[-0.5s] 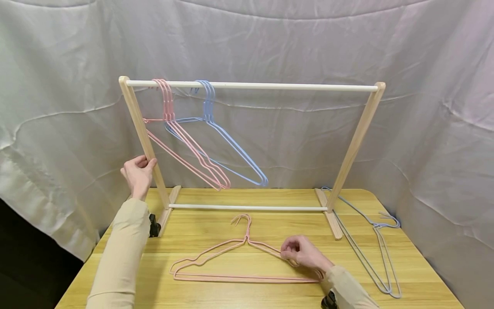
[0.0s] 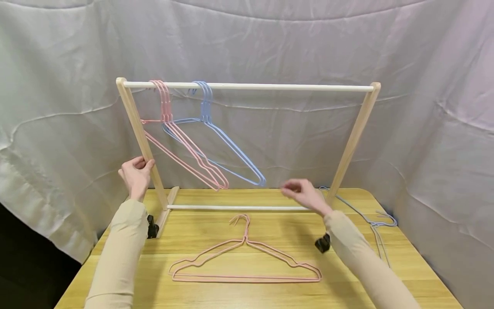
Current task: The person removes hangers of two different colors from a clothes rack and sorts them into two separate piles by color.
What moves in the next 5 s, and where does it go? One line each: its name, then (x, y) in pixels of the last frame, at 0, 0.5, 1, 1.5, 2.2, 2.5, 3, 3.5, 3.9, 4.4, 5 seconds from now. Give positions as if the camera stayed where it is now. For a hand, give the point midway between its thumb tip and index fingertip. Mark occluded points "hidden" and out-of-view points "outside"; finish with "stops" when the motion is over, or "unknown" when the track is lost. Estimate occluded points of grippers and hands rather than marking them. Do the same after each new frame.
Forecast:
blue wire hanger: (216, 145) (216, 145) (216, 145) (219, 141) (227, 144) (235, 143) (252, 146) (276, 150) (297, 155) (326, 160) (359, 167)
right hand: (281, 190) (244, 153) (242, 156) (247, 155) (261, 155) (268, 155) (282, 161) (305, 173) (325, 183) (351, 194) (381, 206)

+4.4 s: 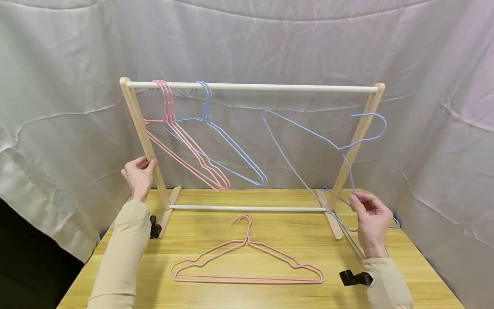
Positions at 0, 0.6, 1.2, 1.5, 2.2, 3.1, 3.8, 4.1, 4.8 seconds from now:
blue wire hanger: (329, 161) (362, 168) (393, 175) (403, 179) (404, 191) (373, 218) (369, 226) (368, 228) (368, 234)
right hand: (354, 195) (385, 208) (403, 218) (408, 221) (414, 229) (395, 243) (390, 246) (389, 246) (380, 228)

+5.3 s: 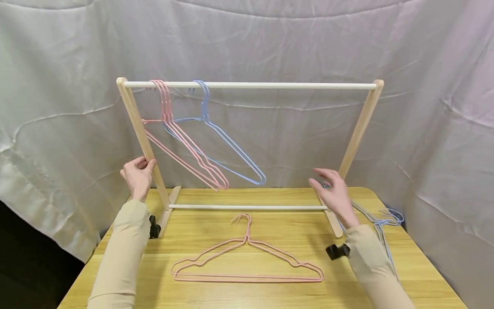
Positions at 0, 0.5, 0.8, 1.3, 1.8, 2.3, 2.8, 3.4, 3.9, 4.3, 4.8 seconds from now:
blue wire hanger: (214, 144) (214, 144) (214, 144) (217, 144) (221, 137) (226, 135) (237, 139) (250, 147) (260, 156) (271, 168) (289, 174)
right hand: (313, 176) (249, 155) (235, 152) (239, 147) (246, 143) (252, 143) (264, 148) (276, 157) (288, 171) (299, 185) (317, 196)

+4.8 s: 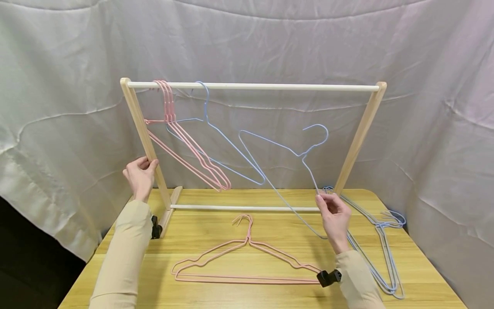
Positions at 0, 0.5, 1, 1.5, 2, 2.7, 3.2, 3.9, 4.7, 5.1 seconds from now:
blue wire hanger: (291, 175) (311, 177) (334, 178) (353, 180) (376, 182) (405, 189) (408, 200) (377, 220) (371, 228) (369, 232)
right hand: (319, 197) (339, 204) (360, 209) (378, 214) (399, 220) (423, 229) (428, 236) (405, 242) (396, 245) (393, 247)

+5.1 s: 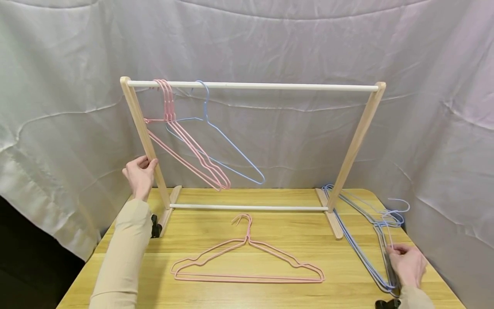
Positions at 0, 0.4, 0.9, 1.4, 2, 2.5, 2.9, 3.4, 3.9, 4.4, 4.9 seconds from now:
blue wire hanger: (213, 144) (213, 144) (213, 144) (213, 144) (216, 139) (231, 135) (246, 144) (267, 151) (289, 156) (317, 162) (348, 165)
right hand: (391, 246) (384, 227) (279, 165) (242, 154) (248, 150) (266, 152) (282, 161) (305, 176) (326, 187) (350, 198) (374, 203)

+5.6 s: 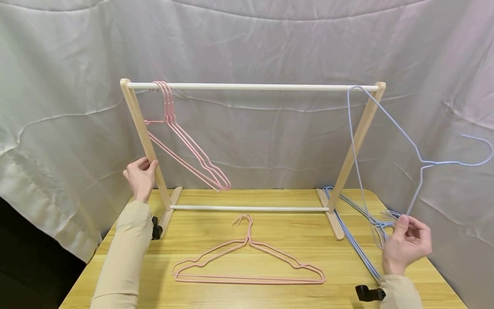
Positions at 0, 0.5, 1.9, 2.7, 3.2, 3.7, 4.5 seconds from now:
blue wire hanger: (393, 166) (415, 184) (373, 225) (370, 233) stops
right hand: (406, 214) (424, 228) (400, 249) (397, 253) (393, 240) (327, 192) (212, 158)

